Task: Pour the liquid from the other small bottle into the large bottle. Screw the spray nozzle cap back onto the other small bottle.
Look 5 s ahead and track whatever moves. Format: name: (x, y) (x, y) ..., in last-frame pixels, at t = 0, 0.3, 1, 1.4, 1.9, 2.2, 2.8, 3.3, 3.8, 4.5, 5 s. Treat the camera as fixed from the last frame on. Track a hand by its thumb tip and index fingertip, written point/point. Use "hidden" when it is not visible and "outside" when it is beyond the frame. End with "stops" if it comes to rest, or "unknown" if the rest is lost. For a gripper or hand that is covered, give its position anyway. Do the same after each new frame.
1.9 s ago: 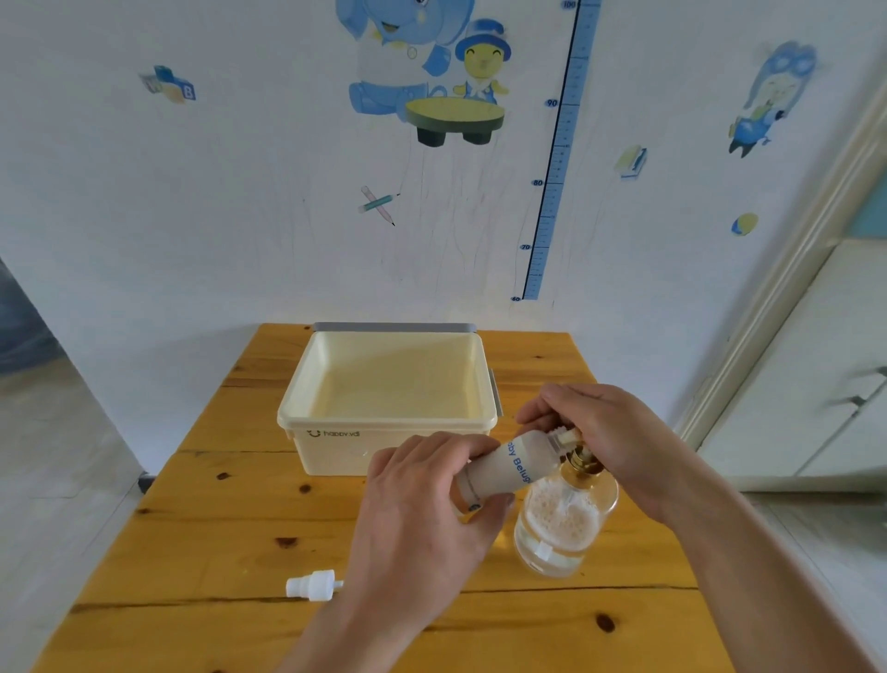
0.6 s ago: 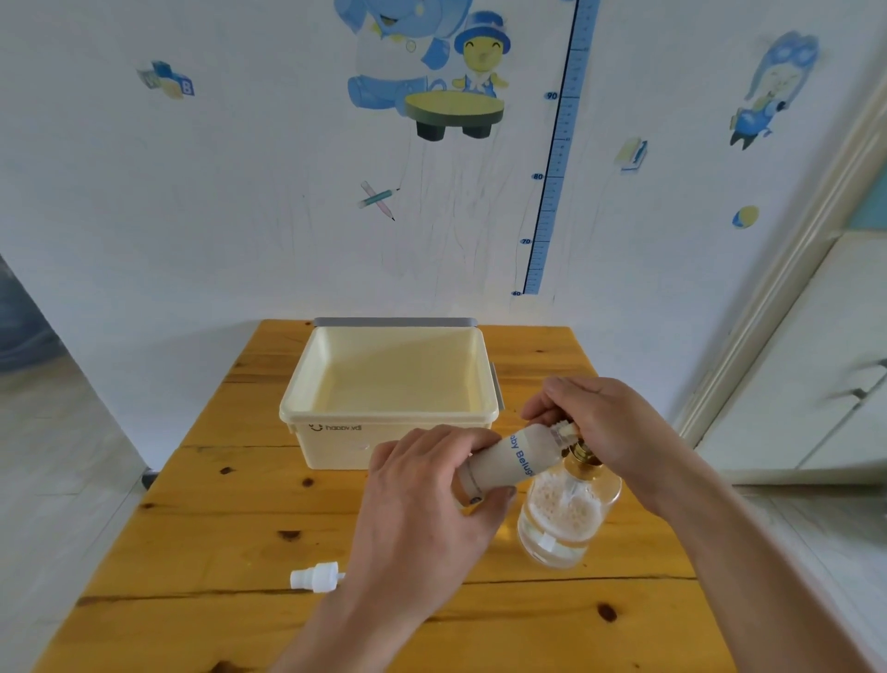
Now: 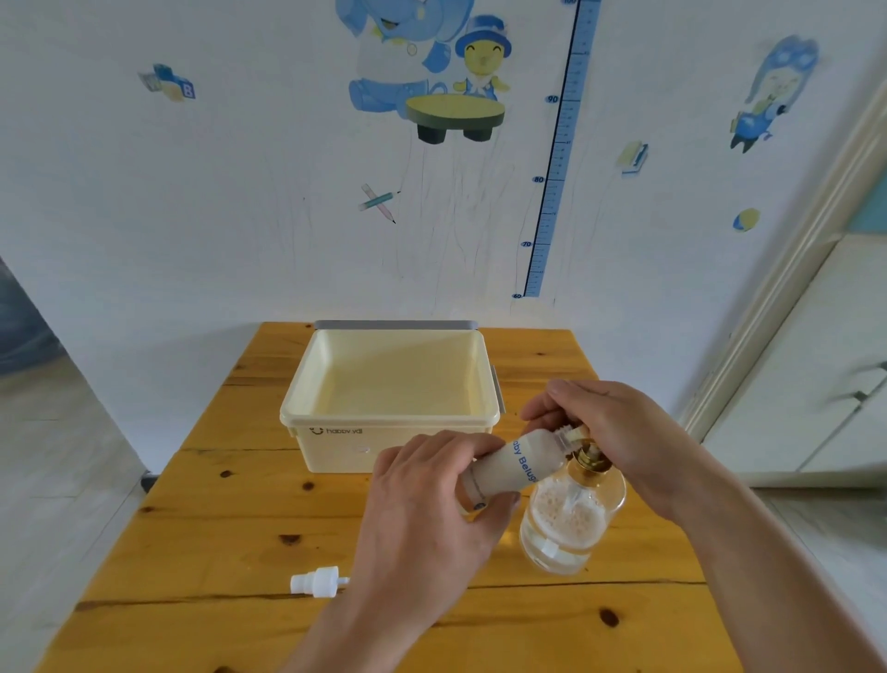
small bottle with blue lettering: (517, 465) (518, 465) (523, 467) (519, 470) (510, 474) (494, 482) (437, 536) (428, 547) stops
white spray nozzle cap: (317, 583) (317, 583) (317, 583) (317, 583) (317, 583) (317, 583) (317, 583) (317, 583) (317, 583) (337, 516) (389, 498)
left hand: (521, 493)/(510, 453) (522, 493)/(510, 453) (529, 496)/(519, 453) (528, 500)/(518, 463) (518, 508)/(508, 467) (507, 513)/(499, 471) (451, 583)/(440, 522) (436, 586)/(431, 526) (335, 597)/(340, 550) (345, 545)/(348, 503) (395, 524)/(404, 481)
right hand: (551, 378)/(521, 417) (550, 383)/(522, 421) (552, 375)/(527, 412) (571, 336)/(533, 394) (584, 337)/(538, 384) (564, 354)/(546, 361) (457, 604)/(479, 499) (412, 584)/(417, 541) (414, 578)/(423, 534) (412, 578)/(416, 538) (411, 576)/(414, 533)

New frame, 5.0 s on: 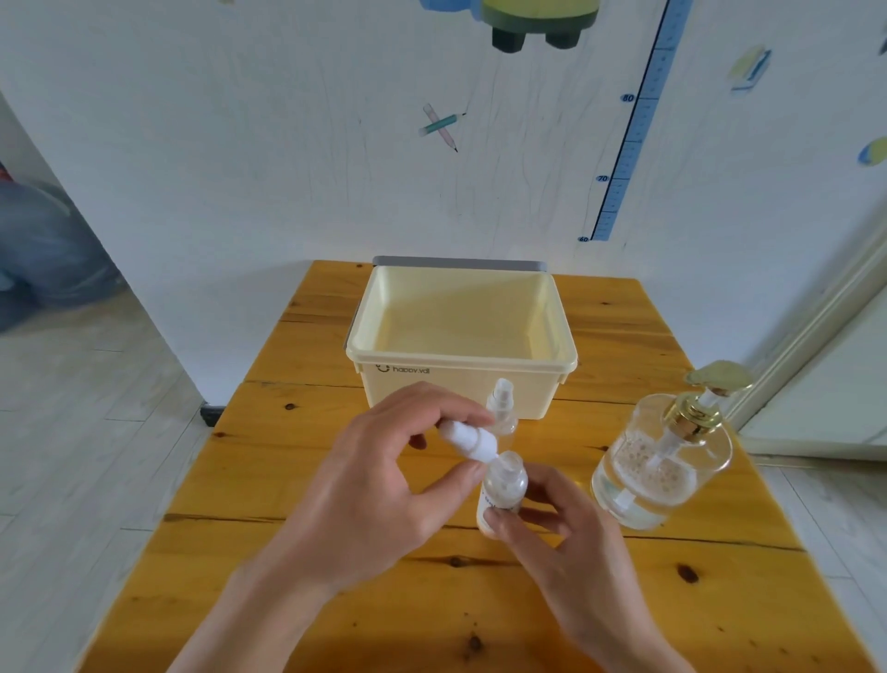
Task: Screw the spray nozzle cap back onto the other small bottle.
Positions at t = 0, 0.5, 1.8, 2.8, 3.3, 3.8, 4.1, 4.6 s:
small bottle with blue lettering: (502, 494) (497, 490) (487, 477) (474, 475) (475, 475) (474, 481) (473, 483) (431, 358)
white spray nozzle cap: (470, 438) (502, 450) (499, 451) (483, 450) (482, 449) (482, 453) (484, 454) (464, 318)
left hand: (486, 465)/(497, 421) (503, 477)/(522, 438) (521, 471)/(529, 428) (520, 468)/(518, 432) (515, 478)/(502, 434) (509, 504)/(491, 438) (501, 510)/(485, 448) (462, 382)/(448, 328)
right hand: (488, 516)/(491, 475) (481, 513)/(483, 475) (474, 510)/(474, 475) (464, 511)/(463, 469) (464, 510)/(464, 477) (466, 517)/(469, 451) (516, 487)/(507, 450) (483, 446)/(509, 399)

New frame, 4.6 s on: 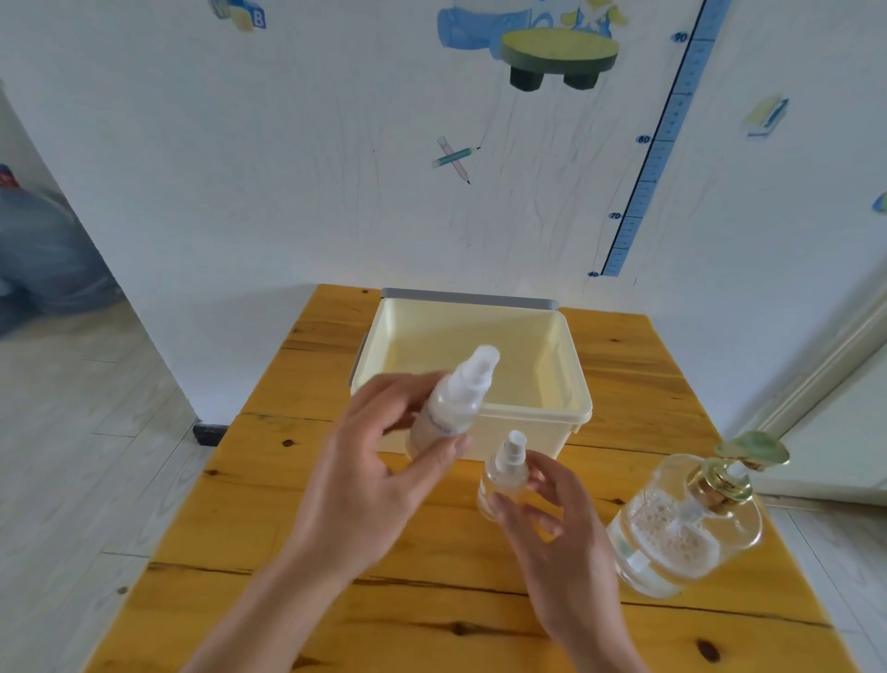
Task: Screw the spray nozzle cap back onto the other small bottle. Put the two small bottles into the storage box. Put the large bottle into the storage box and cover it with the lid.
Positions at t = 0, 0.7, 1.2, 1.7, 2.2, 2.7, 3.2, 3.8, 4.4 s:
small bottle with blue lettering: (445, 415) (488, 389) hidden hidden hidden hidden hidden hidden hidden
white spray nozzle cap: (478, 368) (528, 394) hidden hidden hidden hidden hidden hidden hidden
small clear spray bottle: (503, 477) (500, 474) (497, 473) (500, 441) (485, 319) (447, 358) (445, 386) (454, 392) (454, 392)
left hand: (477, 443)/(463, 383) (474, 393)/(495, 374) (464, 403)/(482, 397) (475, 340)/(473, 325) (438, 400)/(378, 320) (435, 399)/(378, 319) (435, 399)/(376, 321) (433, 402)/(387, 328) (592, 418)/(591, 372)
right hand: (493, 501)/(520, 449) (489, 488)/(511, 451) (488, 490)/(506, 449) (498, 460)/(508, 412) (477, 324)/(486, 287) (441, 372)/(450, 341) (450, 395)/(449, 368) (456, 347)/(457, 334) (638, 563)/(616, 548)

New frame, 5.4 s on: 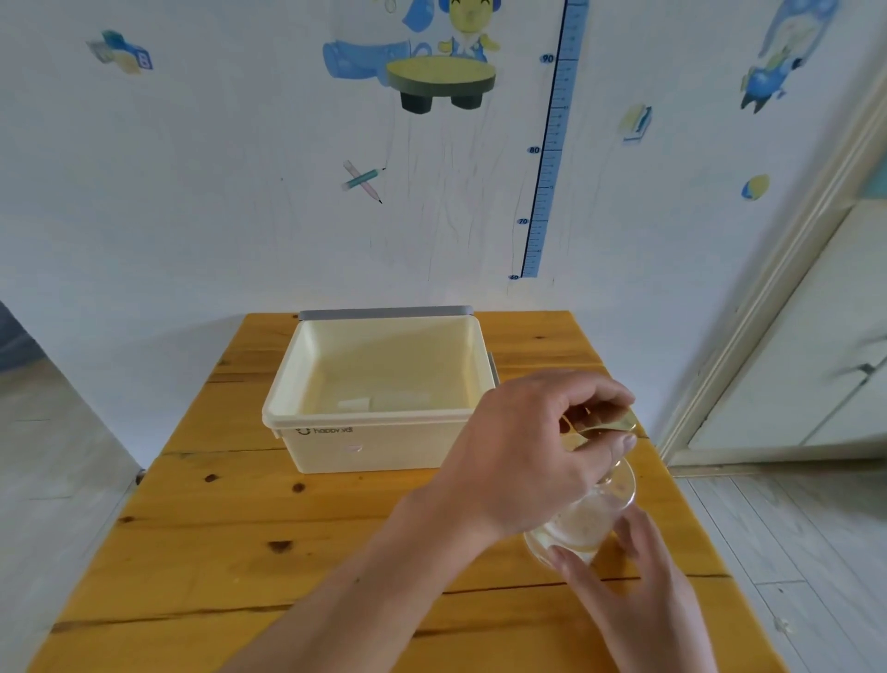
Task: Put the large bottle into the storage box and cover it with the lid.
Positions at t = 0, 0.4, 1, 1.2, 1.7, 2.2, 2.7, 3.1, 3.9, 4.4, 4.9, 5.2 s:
large clear bottle with gold pump: (586, 504) (561, 452) (425, 330) (403, 321) (384, 355) (375, 370) (361, 364) (348, 364) (348, 364) (348, 364) hidden hidden
grey box lid: (385, 312) (385, 312) (385, 312) (385, 312) (385, 312) (385, 312) (385, 312) (385, 312) (371, 304) (373, 335) (373, 355) (377, 361)
left hand: (633, 432)/(635, 398) (545, 364)/(551, 328) (339, 301)/(340, 282) (324, 315)/(325, 301) (329, 357)/(326, 350) (320, 362)/(323, 350) (320, 355)/(318, 346) (308, 294)/(284, 287) (285, 317)/(288, 300) (271, 380)/(266, 339) (267, 413)/(258, 363) (276, 429)/(257, 376)
right hand: (543, 565)/(579, 499) (545, 519)/(580, 436) (456, 370)/(460, 295) (432, 353)/(432, 286) (410, 377)/(409, 320) (406, 388)/(405, 337) (407, 385)/(404, 334) (452, 291)/(471, 279) (463, 307)/(464, 288) (482, 377)/(480, 340) (481, 412)/(480, 366) (487, 416)/(485, 370)

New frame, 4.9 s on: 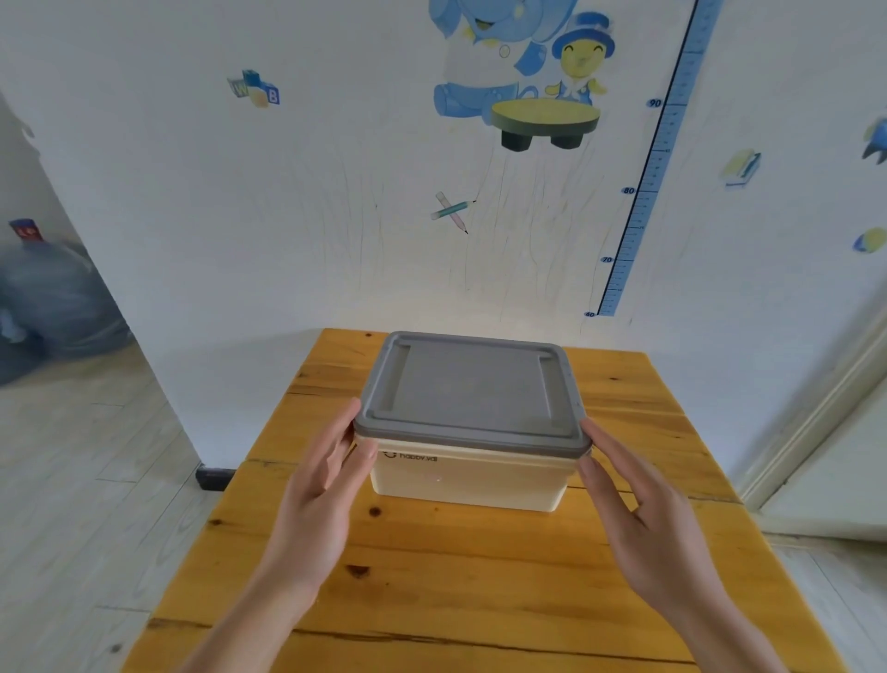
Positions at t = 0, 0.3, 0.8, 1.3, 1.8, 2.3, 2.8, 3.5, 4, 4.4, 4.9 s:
left hand: (373, 440)/(360, 387) (378, 456)/(359, 399) (361, 411)/(350, 371) (436, 355)/(410, 327) (439, 372)/(411, 336) (422, 342)/(404, 325) (326, 388)/(386, 399) (288, 368)/(361, 366) (350, 363)/(364, 357) (359, 366)/(367, 353) (384, 412)/(365, 399)
right hand: (584, 462)/(579, 412) (590, 468)/(585, 416) (609, 411)/(597, 377) (520, 360)/(536, 341) (513, 377)/(541, 345) (543, 352)/(537, 348) (605, 397)/(563, 404) (636, 384)/(581, 384) (570, 374)/(574, 357) (558, 391)/(553, 372) (566, 425)/(586, 409)

